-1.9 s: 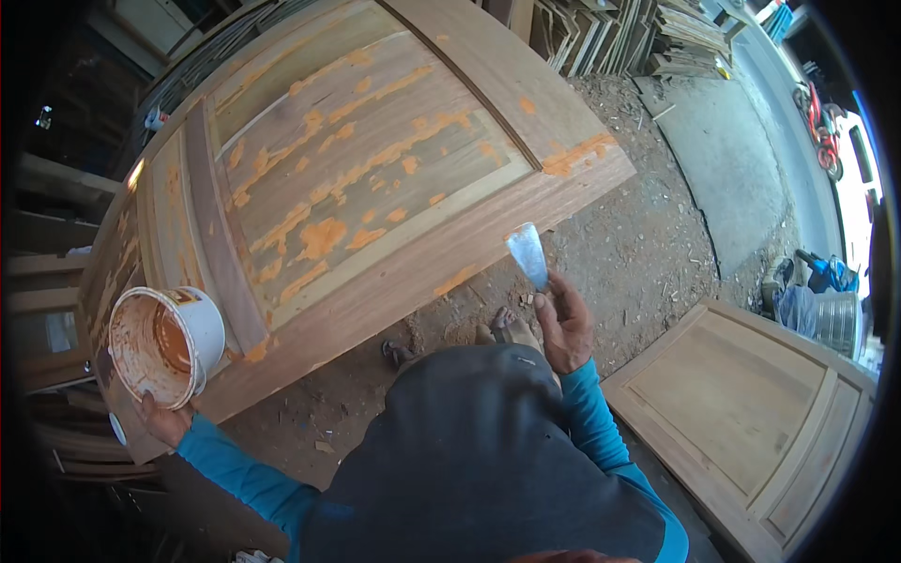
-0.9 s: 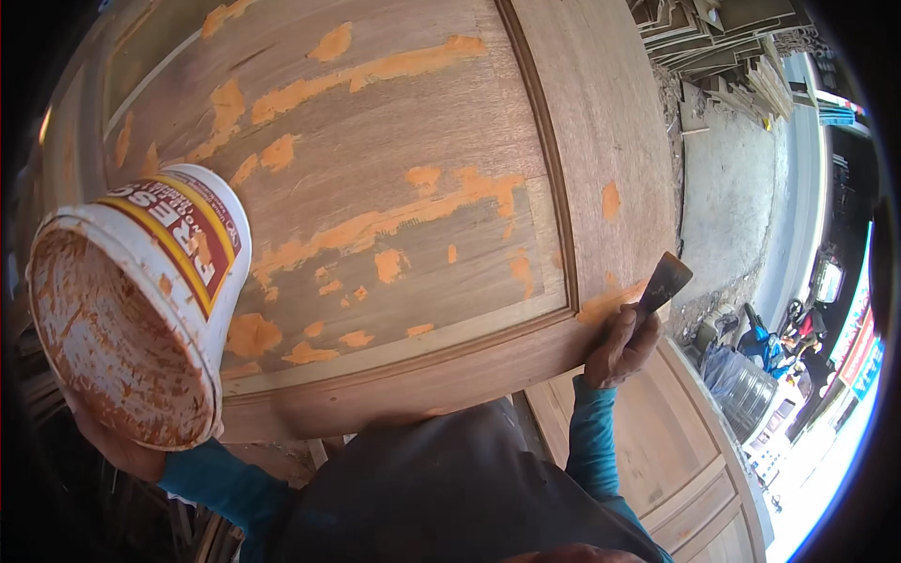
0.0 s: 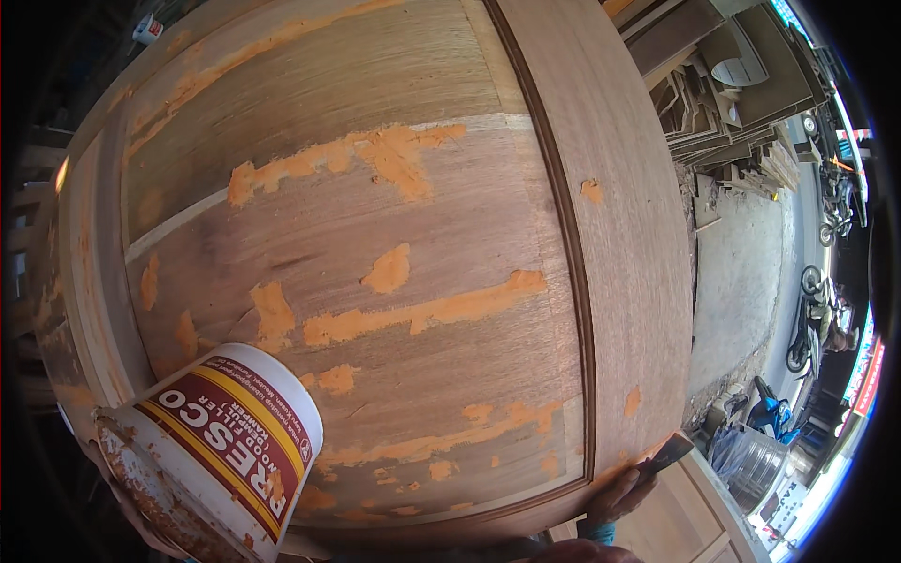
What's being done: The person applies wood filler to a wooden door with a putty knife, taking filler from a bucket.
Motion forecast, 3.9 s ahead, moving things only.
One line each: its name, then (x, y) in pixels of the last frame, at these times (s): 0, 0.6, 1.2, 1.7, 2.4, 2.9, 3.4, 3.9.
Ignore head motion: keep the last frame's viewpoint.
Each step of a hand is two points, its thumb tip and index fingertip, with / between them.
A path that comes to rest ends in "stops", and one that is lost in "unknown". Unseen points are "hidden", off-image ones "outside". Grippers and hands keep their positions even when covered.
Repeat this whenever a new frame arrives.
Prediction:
white plastic bucket of wood filler: (214, 453) (215, 463) outside outside (309, 559) outside (211, 487) (227, 490)
metal putty knife: (660, 460) (656, 455) (651, 443) (326, 501) (349, 551) outside outside (506, 534)
left hand: (138, 466)/(137, 427) (118, 471)/(119, 422) outside/(170, 532) outside outside outside (158, 504)/(144, 473) outside/(512, 531)
right hand: (635, 475)/(647, 461) (636, 474)/(642, 454) (634, 463)/(638, 442) (382, 515)/(362, 496) (381, 523)/(339, 506) outside outside (522, 540)/(499, 531)

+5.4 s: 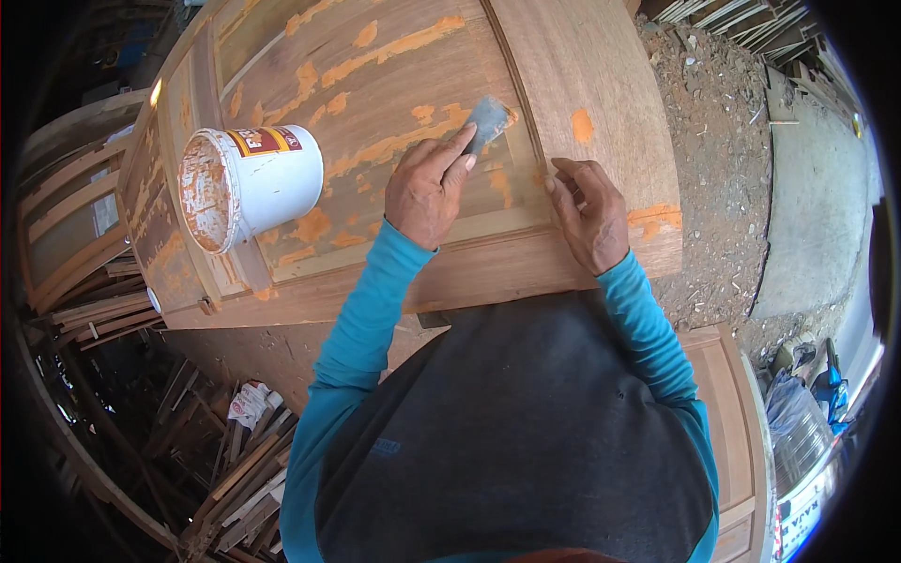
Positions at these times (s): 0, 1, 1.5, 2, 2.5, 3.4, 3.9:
metal putty knife: (477, 134) (483, 104) (475, 104) (479, 105) (489, 106) (482, 108) (472, 96)
left hand: (472, 162)/(470, 128) (461, 121)/(481, 101) (451, 120)/(470, 100) (454, 120)/(475, 101) (467, 123)/(485, 104) (458, 117)/(472, 104) (436, 103)/(452, 93)
right hand: (553, 188)/(556, 167) (600, 185)/(601, 166) stops

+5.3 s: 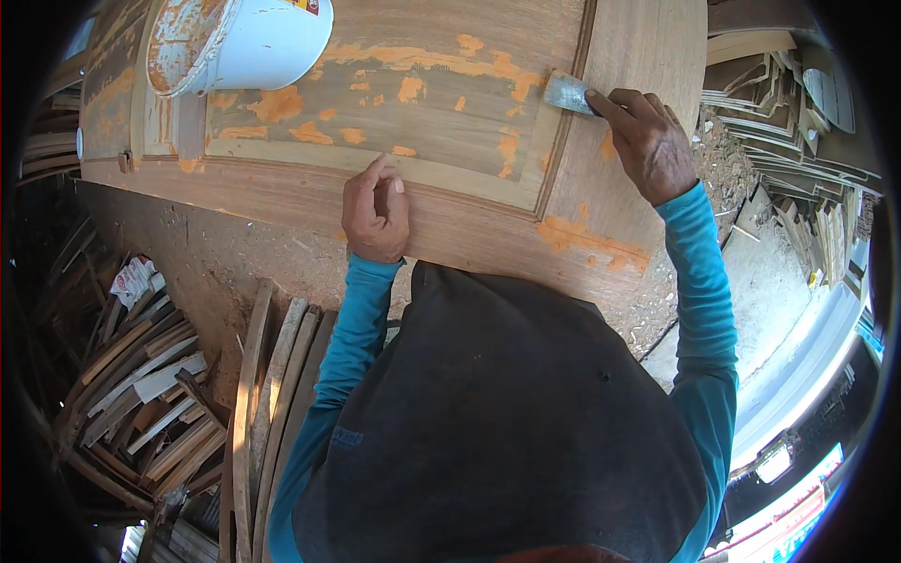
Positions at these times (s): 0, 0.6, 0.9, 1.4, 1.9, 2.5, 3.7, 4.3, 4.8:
metal putty knife: (580, 99) (577, 100) (575, 99) (578, 100) (575, 98) (639, 123) (761, 282) (772, 190) (743, 36)
left hand: (395, 182)/(386, 158) (395, 182)/(388, 157) (396, 182)/(389, 158) (397, 179)/(392, 159) (392, 173)/(388, 156) (392, 172)/(389, 157) (349, 160)/(331, 148) (327, 185)/(298, 184) (341, 211)/(305, 250)
right hand: (620, 125)/(595, 95) (620, 126)/(594, 98) (620, 126)/(592, 97) (621, 122)/(593, 97) (614, 112)/(591, 94) (670, 152)/(658, 130) (765, 292)/(754, 282) (781, 203)/(766, 192) (756, 48)/(738, 41)

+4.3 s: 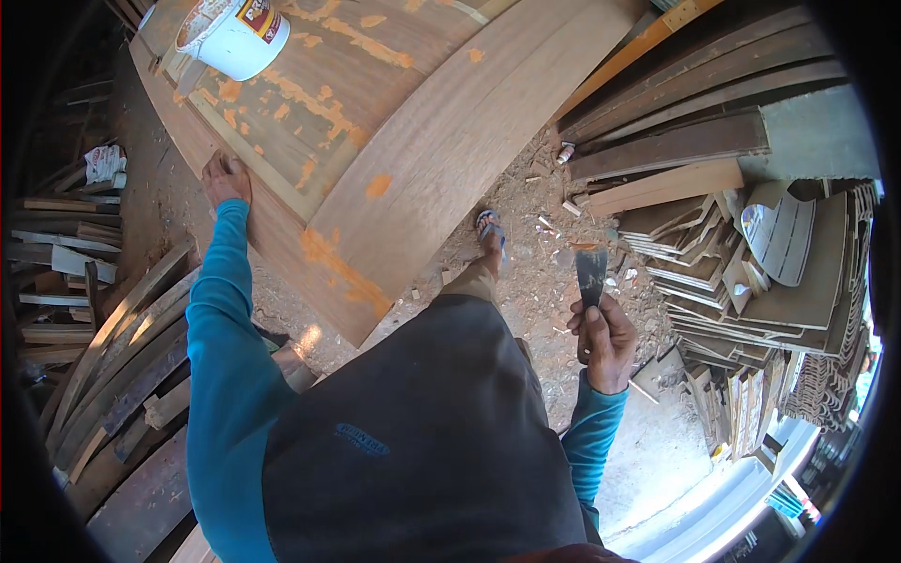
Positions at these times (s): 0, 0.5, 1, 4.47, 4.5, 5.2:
metal putty knife: (590, 290) (604, 120) (579, 39) outside (527, 2) (495, 31)
left hand: (230, 157)/(217, 147) (232, 182)/(200, 197) (231, 190)/(205, 206) stops
right hand: (597, 305)/(585, 294) (613, 129)/(598, 127) (586, 61)/(580, 44) (536, 2)/outside (535, 7)/outside (508, 40)/(499, 24)

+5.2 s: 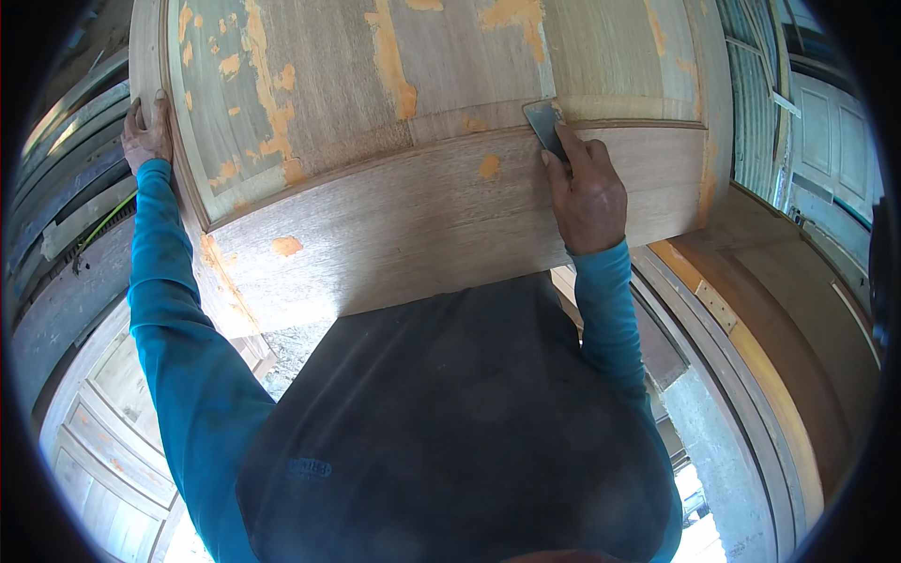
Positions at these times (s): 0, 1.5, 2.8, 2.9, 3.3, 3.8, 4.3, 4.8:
metal putty knife: (549, 134) (585, 122) (596, 60) (587, 69) (588, 52) (613, 136) (600, 266) (538, 298)
right hand: (549, 158)/(563, 130) (603, 144)/(594, 108) (590, 59)/(622, 65) (588, 58)/(619, 63) (590, 36)/(625, 44) (623, 120)/(593, 114) (591, 276)/(593, 256) (536, 308)/(548, 290)

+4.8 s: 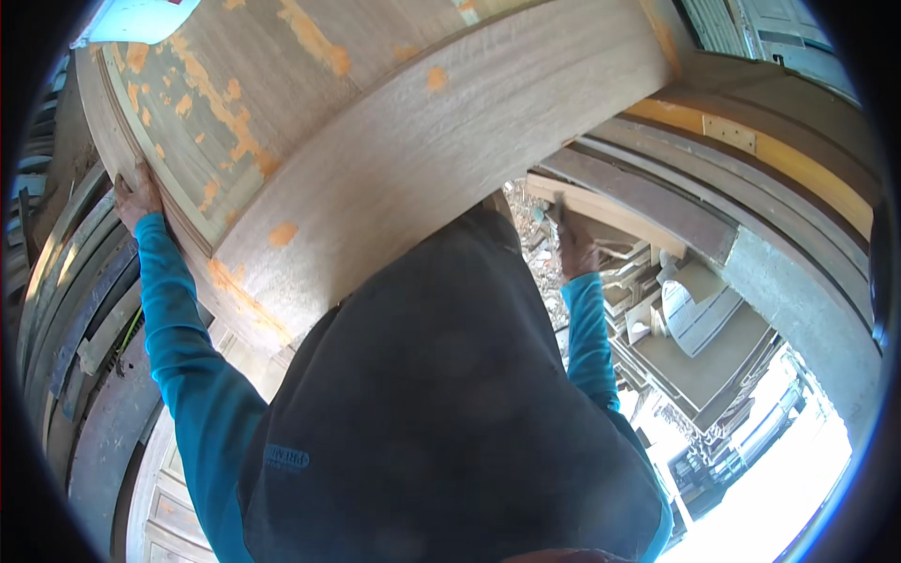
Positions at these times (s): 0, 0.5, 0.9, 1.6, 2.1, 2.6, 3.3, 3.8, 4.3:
white plastic bucket of wood filler: (138, 18) (138, 18) (138, 18) (186, 19) (250, 48) (248, 51) (258, 49) (266, 45) (267, 50)
metal putty knife: (560, 214) (582, 137) (566, 137) (513, 138) hidden hidden hidden hidden (259, 56)
left hand: (140, 162)/(116, 180) (148, 161)/(122, 176) (91, 72)/(90, 78) (111, 94)/(100, 61) (208, 145)/(149, 87) (193, 148)/(146, 94) (198, 154)/(146, 102) (205, 156)/(152, 101) (175, 159)/(133, 121)
right hand: (562, 224)/(566, 203) (597, 164)/(601, 162) (534, 182)/(526, 156) (515, 161)/(498, 120) (292, 59)/(279, 52) (284, 83)/(282, 80) (275, 58)/(270, 47) (270, 116)/(260, 101) (309, 72)/(286, 78)

